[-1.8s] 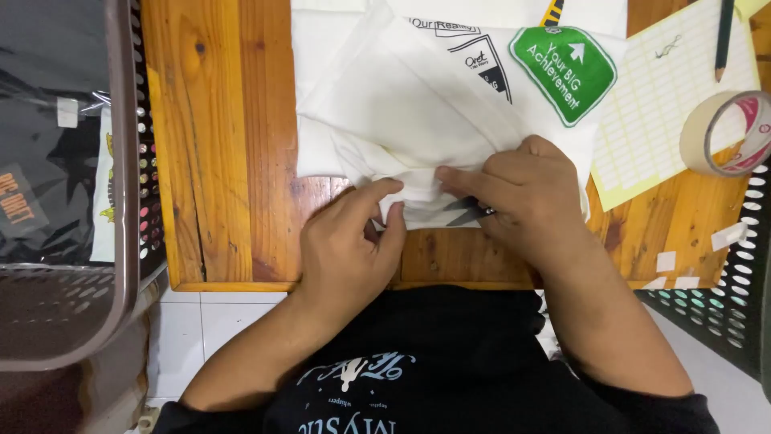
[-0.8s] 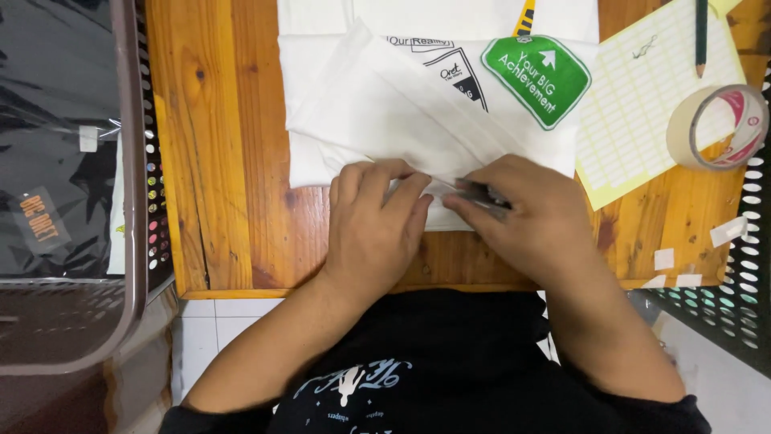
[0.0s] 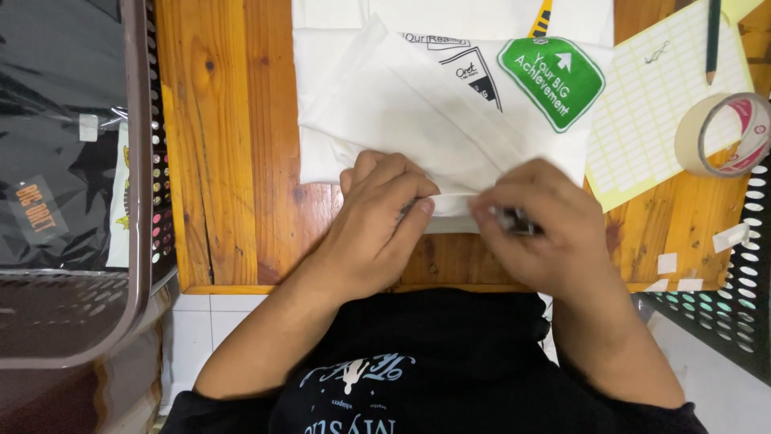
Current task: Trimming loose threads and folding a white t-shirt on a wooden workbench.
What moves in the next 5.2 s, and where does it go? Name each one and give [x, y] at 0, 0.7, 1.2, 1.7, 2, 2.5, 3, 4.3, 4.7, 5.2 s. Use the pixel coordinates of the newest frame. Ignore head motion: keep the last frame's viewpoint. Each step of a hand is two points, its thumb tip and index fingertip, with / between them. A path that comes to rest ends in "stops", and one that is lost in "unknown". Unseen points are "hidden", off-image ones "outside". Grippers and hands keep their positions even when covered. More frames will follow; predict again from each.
black thread snips: [516, 221] [497, 227] [548, 208] [706, 192] [545, 204] [551, 184] [550, 189] [649, 211] [623, 220] [622, 220]
left hand: [427, 201]/[435, 208] [432, 223]/[437, 211] [438, 223]/[440, 210] [467, 212]/[456, 213] [439, 179]/[438, 183] [491, 400]/[441, 410] [475, 211]/[459, 151] [429, 263]/[429, 269] [497, 252]/[526, 244] [490, 197]/[493, 216]
right hand: [474, 201]/[478, 202] [441, 227]/[453, 214] [514, 192]/[510, 200] [629, 166]/[723, 146] [492, 201]/[498, 177] [511, 173]/[509, 148] [512, 174]/[502, 158] [572, 207]/[597, 177] [572, 212]/[582, 214] [580, 215]/[582, 197]

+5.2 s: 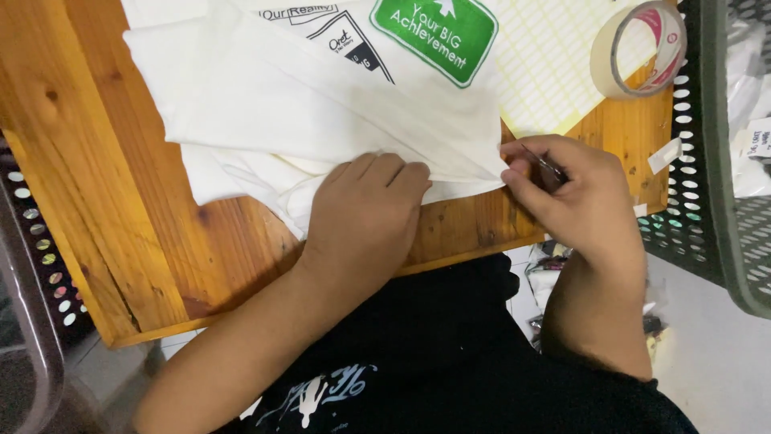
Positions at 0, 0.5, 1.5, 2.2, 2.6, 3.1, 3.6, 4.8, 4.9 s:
white printed t-shirt: [325, 78] [330, 84] [332, 88] [333, 93] [329, 91] [332, 91] [331, 81] [331, 70] [328, 67]
black thread snips: [547, 169] [538, 193] [422, 162] [428, 161] [421, 186] [410, 206] [442, 190] [543, 172] [547, 171]
left hand: [402, 178]/[409, 197] [353, 229]/[353, 168] [311, 197]/[288, 194] [262, 194]/[249, 166] [271, 200]/[256, 176] [348, 228]/[288, 185] [277, 233]/[288, 208] [272, 268]/[260, 211] [345, 251]/[316, 187]
right hand: [505, 172]/[504, 153] [473, 188]/[485, 178] [373, 176]/[397, 145] [400, 155]/[393, 134] [401, 160]/[382, 164] [377, 201]/[375, 171] [434, 203]/[412, 149] [497, 173]/[503, 157] [501, 168]/[508, 157]

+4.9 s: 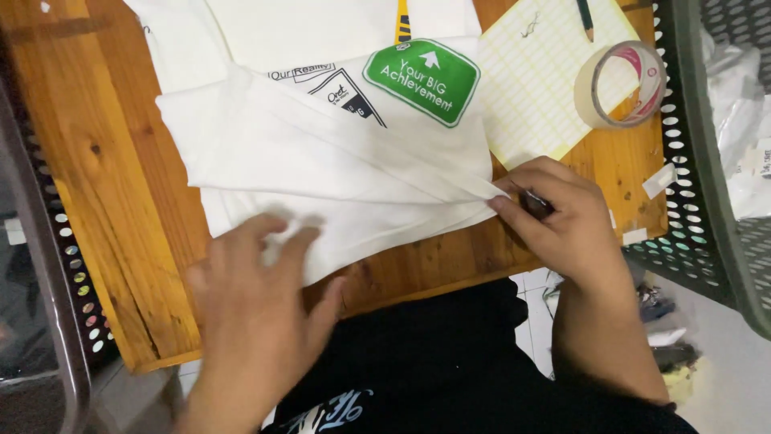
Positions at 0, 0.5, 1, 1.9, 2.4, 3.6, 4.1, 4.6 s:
black thread snips: [534, 201] [531, 213] [549, 197] [547, 178] [536, 194] [552, 185] [554, 194] [558, 187]
left hand: [345, 281]/[318, 223] [458, 215]/[456, 213] [464, 205]/[462, 202] [455, 175]/[458, 171] [462, 185]/[464, 183] [482, 203]/[448, 210] [477, 210]/[487, 192] [443, 205]/[456, 211]
right hand: [491, 200]/[497, 189] [498, 202]/[503, 197] [511, 189]/[515, 175] [503, 180]/[501, 161] [475, 202]/[496, 187] [501, 201]/[513, 178] [494, 210]/[500, 180] [499, 199]/[509, 177]

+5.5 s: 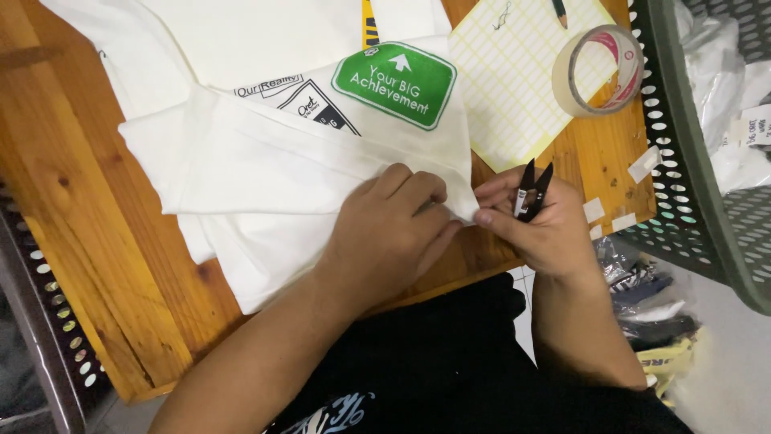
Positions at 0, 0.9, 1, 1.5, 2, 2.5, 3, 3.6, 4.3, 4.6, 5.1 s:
white printed t-shirt: [295, 127] [307, 109] [307, 111] [298, 109] [306, 127] [299, 123] [303, 113] [294, 99] [293, 87] [294, 96] [280, 79]
black thread snips: [530, 195] [490, 198] [487, 200] [520, 212] [501, 212] [496, 233] [521, 214] outside [496, 18] stops
left hand: [457, 215]/[433, 223] [228, 181]/[156, 117] [219, 186]/[154, 125] [213, 265]/[211, 263] [200, 292]/[213, 293] [199, 297]/[195, 299] [199, 325]/[214, 269] [228, 268]/[191, 244] [248, 293]/[199, 244] [226, 291]/[244, 278] [159, 189]/[148, 164]
right hand: [475, 216]/[477, 195] [436, 242]/[463, 170] [440, 214]/[464, 171] [478, 207]/[480, 189] [465, 214]/[470, 164] [468, 203]/[476, 202] [480, 237]/[493, 182] [487, 8]/outside [496, 175]/[448, 174] [487, 202]/[431, 193] [465, 79]/[462, 81]

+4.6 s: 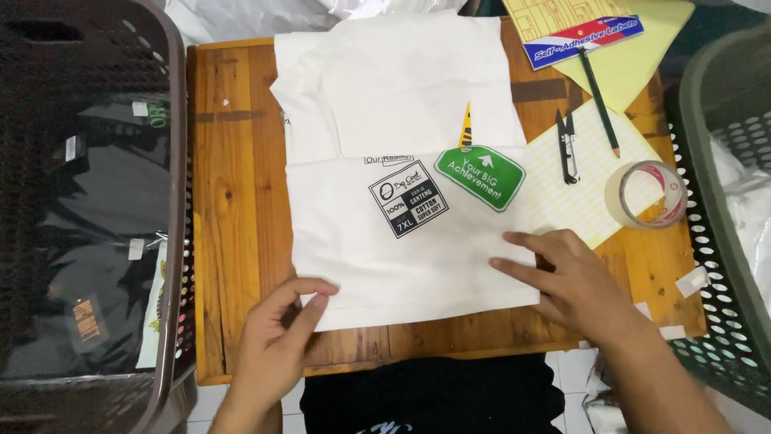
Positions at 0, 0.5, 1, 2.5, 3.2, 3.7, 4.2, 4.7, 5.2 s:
white printed t-shirt: [405, 169] [403, 156] [401, 135] [403, 247] [401, 238] [403, 246] [398, 245] [388, 265] [405, 330]
left hand: [321, 297]/[335, 292] [304, 211]/[309, 193] [268, 25]/[270, 6] [316, 219]/[282, 198] [299, 182]/[292, 164] [305, 209]/[311, 180] [293, 224]/[295, 211] [293, 415]/[294, 397] outside
right hand: [538, 282]/[492, 260] [533, 179]/[530, 181] outside [489, 198]/[519, 160] [480, 169]/[513, 114] [491, 198]/[487, 152] [495, 208]/[505, 188] [576, 361]/[556, 368] outside

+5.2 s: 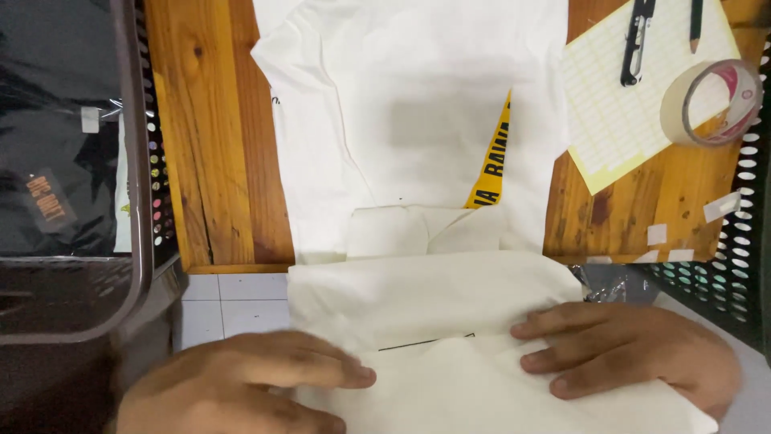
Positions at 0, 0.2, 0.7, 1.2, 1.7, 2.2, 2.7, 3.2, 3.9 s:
white printed t-shirt: [424, 223] [427, 174] [421, 102] [418, 106] [420, 101] [425, 108] [426, 110] [412, 222] [419, 165]
left hand: outside/[328, 432] [280, 254]/[282, 215] [287, 12]/[297, 17] [279, 20]/outside [293, 101]/[235, 60] [276, 50]/[263, 2] [299, 146]/[275, 57] outside [245, 234]/[241, 201]
right hand: [626, 411]/[555, 395] [647, 257]/[684, 186] outside [549, 3]/outside [555, 65]/[597, 8] [573, 54]/outside [553, 134]/[581, 56] outside [633, 247]/[581, 219]

